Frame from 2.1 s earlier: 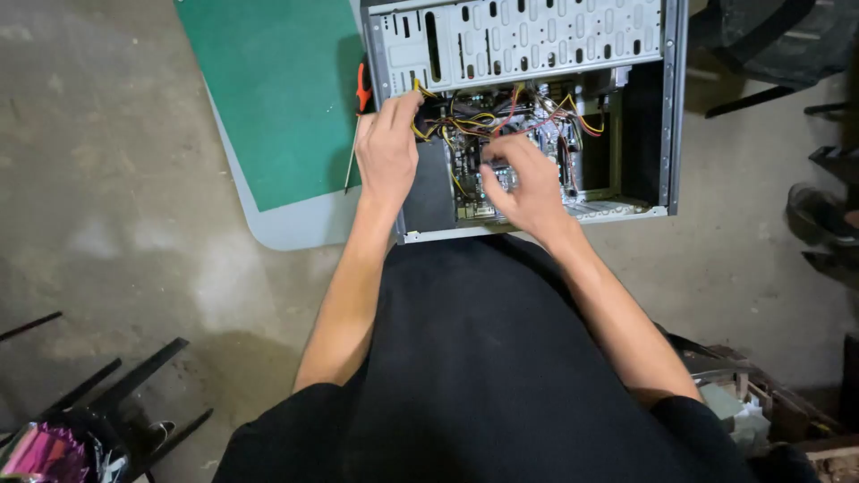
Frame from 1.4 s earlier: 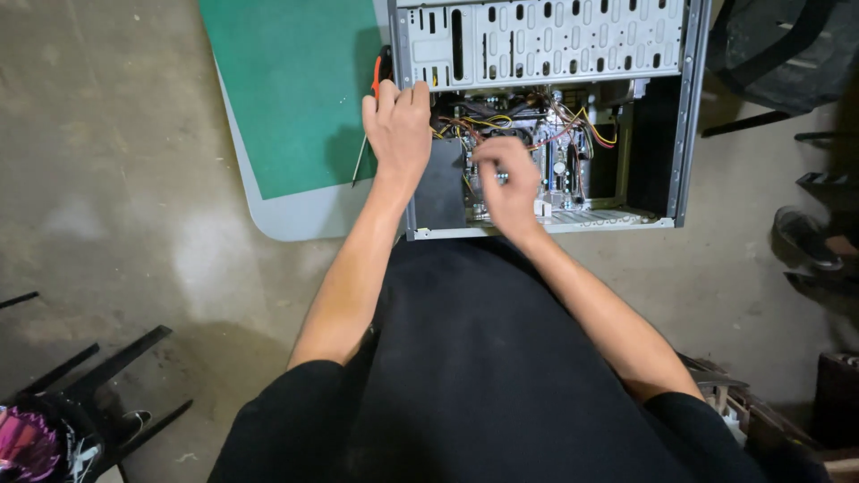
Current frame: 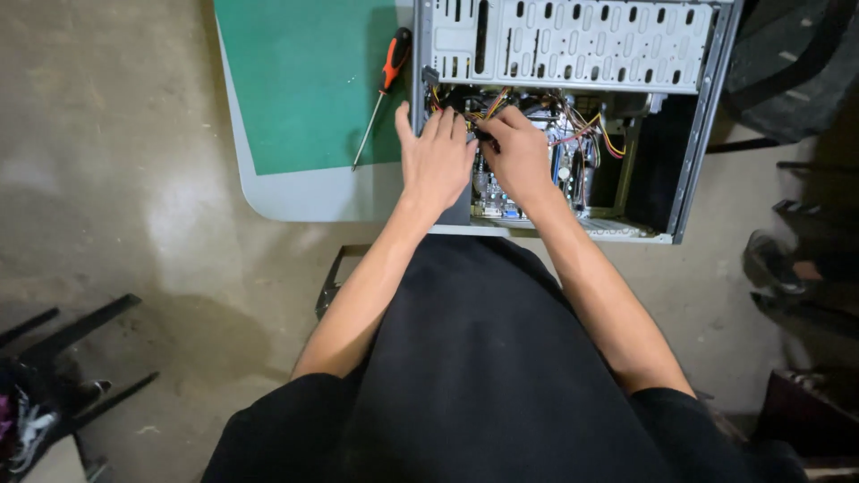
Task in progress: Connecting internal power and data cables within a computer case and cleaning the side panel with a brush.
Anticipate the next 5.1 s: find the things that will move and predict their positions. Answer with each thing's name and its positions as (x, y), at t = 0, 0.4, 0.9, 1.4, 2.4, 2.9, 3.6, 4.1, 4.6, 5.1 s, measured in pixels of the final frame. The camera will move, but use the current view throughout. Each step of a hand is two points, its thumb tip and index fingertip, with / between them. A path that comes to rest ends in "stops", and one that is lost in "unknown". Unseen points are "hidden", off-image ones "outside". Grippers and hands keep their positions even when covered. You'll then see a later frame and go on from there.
bundle of yellow, red and black power wires: (494, 118) (494, 114) (496, 111) (493, 111) (519, 126) (516, 128) (538, 116) (532, 134) (528, 133) (521, 124)
left hand: (476, 136)/(461, 119) (481, 120)/(450, 162) (487, 117)/(456, 118) (451, 103)/(447, 99) (432, 181)/(434, 163) (454, 158)/(463, 147) (520, 122)/(516, 118) (524, 143)/(526, 140) (486, 139)/(505, 130) (482, 135)/(478, 127)
right hand: (484, 142)/(479, 125) (489, 139)/(474, 115) (487, 124)/(470, 107) (474, 138)/(453, 102) (451, 128)/(453, 92) (558, 196)/(558, 176) (624, 135)/(628, 128) (635, 129)/(638, 135) (580, 179)/(581, 165) (563, 159)/(537, 127)

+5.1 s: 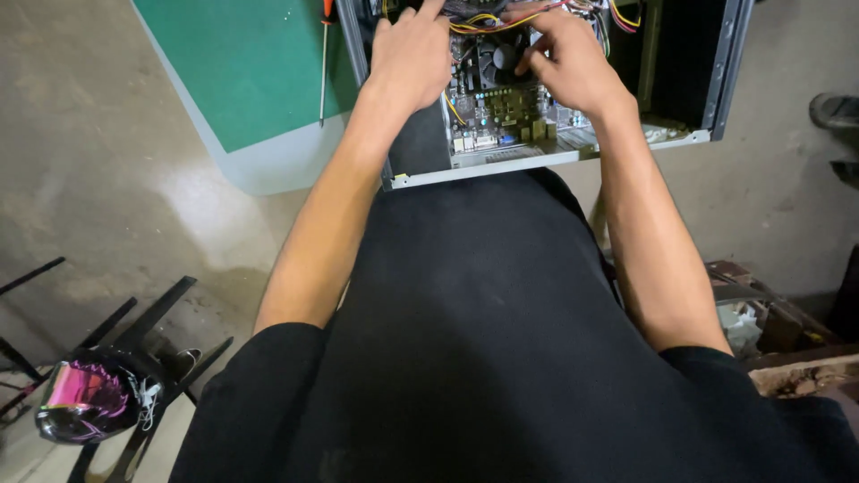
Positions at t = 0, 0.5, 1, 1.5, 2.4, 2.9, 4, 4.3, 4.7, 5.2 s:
bundle of yellow, red and black power wires: (486, 24) (486, 27) (509, 28) (524, 25) (517, 60) (519, 62) (525, 46) (501, 43) stops
left hand: (444, 49)/(438, 40) (445, 57)/(441, 32) (481, 9)/outside (497, 9)/outside outside (488, 36)/(471, 39) (507, 56)/(503, 33) (509, 54)/(500, 42) (497, 66)/(502, 43) (492, 98)/(502, 63)
right hand: (545, 60)/(503, 24) (521, 46)/(508, 25) (620, 114)/(596, 84) (734, 144)/(778, 119) (698, 139)/(757, 102) (708, 135)/(755, 103) (684, 94)/(666, 75) (602, 111)/(600, 86) (570, 107)/(568, 81) (578, 79)/(572, 67)

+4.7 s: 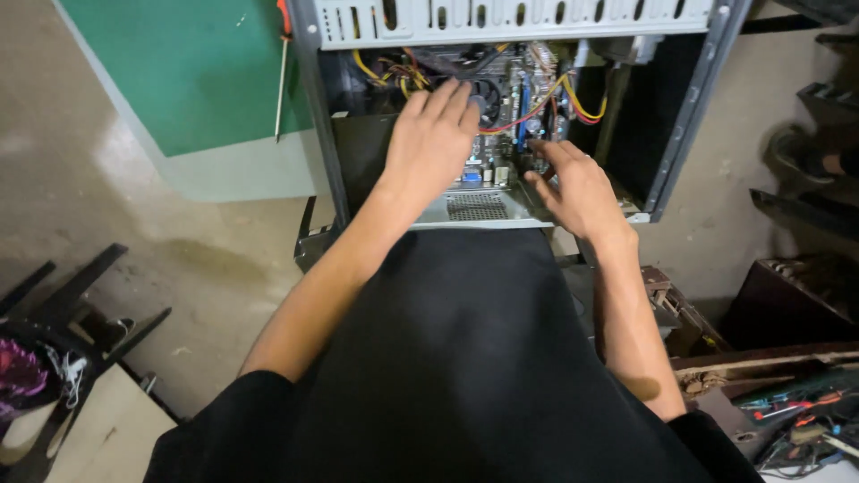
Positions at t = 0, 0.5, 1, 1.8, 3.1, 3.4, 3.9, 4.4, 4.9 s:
black SATA data cable: hidden hidden hidden hidden outside outside outside (431, 133) (419, 270)
left hand: (464, 125)/(472, 102) (457, 152)/(470, 118) (458, 143)/(468, 126) (475, 165)/(477, 139) (224, 32)/(248, 13) outside outside (414, 207)/(405, 158) (440, 147)/(455, 108)
right hand: (529, 174)/(531, 146) (540, 156)/(535, 141) (551, 152)/(546, 141) (542, 115)/(541, 79) (548, 85)/(636, 1) (536, 168)/(618, 93) (581, 154)/(626, 118) (633, 77)/(580, 101) (568, 180)/(529, 201)

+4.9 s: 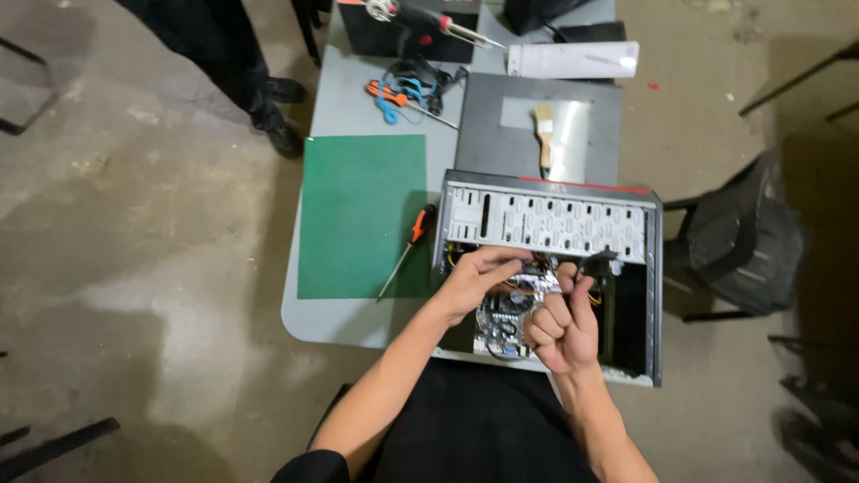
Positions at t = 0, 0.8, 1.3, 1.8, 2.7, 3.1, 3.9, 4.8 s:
black SATA data cable: (503, 335) (571, 277) (548, 295) (551, 389) (542, 393) (533, 402) (568, 363) (517, 338)
left hand: (523, 263)/(531, 249) (418, 197)/(431, 199) (411, 201)/(424, 203) (537, 277)/(550, 299) (560, 308)/(558, 306) (568, 306)/(569, 309) (571, 310)/(578, 304) (446, 246)/(461, 239)
right hand: (589, 280)/(571, 290) (757, 338)/(754, 326) (722, 309)/(719, 282) (556, 313)/(558, 306) (564, 312)/(572, 303) (579, 318)/(566, 321) (623, 311)/(615, 314) (640, 316)/(627, 308)

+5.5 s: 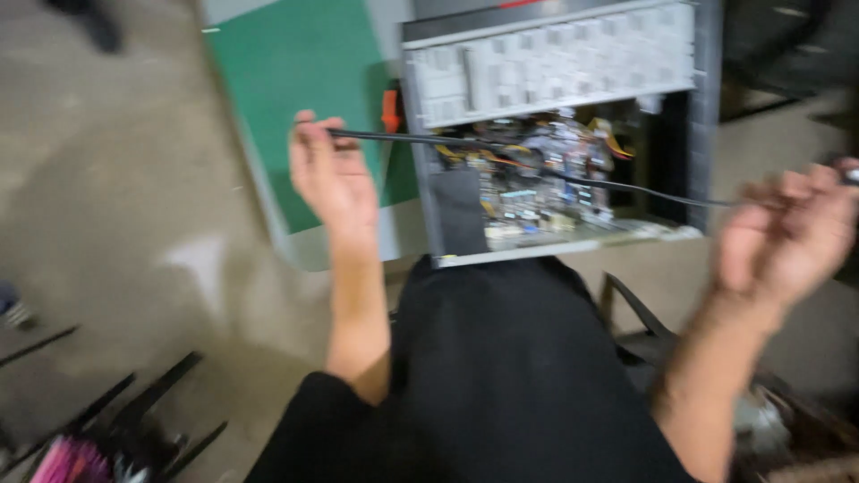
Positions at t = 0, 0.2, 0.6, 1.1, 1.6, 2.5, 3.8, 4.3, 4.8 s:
black SATA data cable: (550, 169) (544, 166) (531, 152) (548, 161) (546, 225) (540, 222) (540, 146) (561, 99) (563, 103)
left hand: (313, 129)/(308, 116) (301, 139)/(299, 127) (290, 150)/(289, 134) (308, 143)/(307, 134) (499, 190)/(494, 179) (506, 173)/(502, 151) (475, 122)/(478, 96) unknown
right hand: (844, 194)/(844, 171) (773, 207)/(786, 204) unknown

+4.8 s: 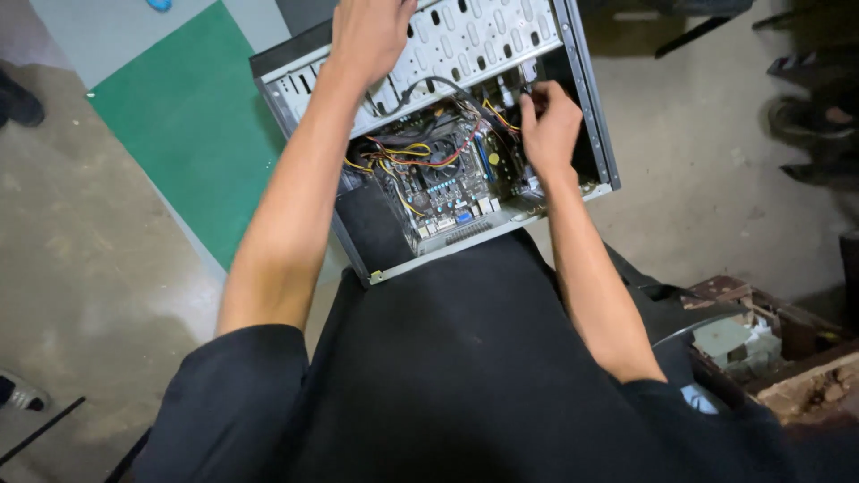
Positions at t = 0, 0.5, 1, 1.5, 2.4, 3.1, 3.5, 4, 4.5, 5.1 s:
black SATA data cable: (446, 82) (486, 178) (488, 201) (513, 205) (540, 192) (478, 202) (478, 197) (481, 170) (477, 155) (476, 157)
left hand: outside (457, 169)/(458, 135) (464, 210)/(386, 119) (508, 252)/(443, 175) (482, 178)/(485, 148) (476, 179)/(481, 158) (475, 192)/(480, 167) (499, 209)/(486, 176) (522, 206)/(505, 158) (537, 208)/(519, 160)
right hand: (525, 94)/(529, 91) (459, 215)/(489, 166) (459, 227)/(492, 181) (507, 241)/(524, 237) (563, 124)/(557, 117) (525, 115)/(523, 113) (506, 114)/(499, 110) (503, 98)/(496, 96) (480, 96)/(488, 99) (473, 103)/(483, 101)

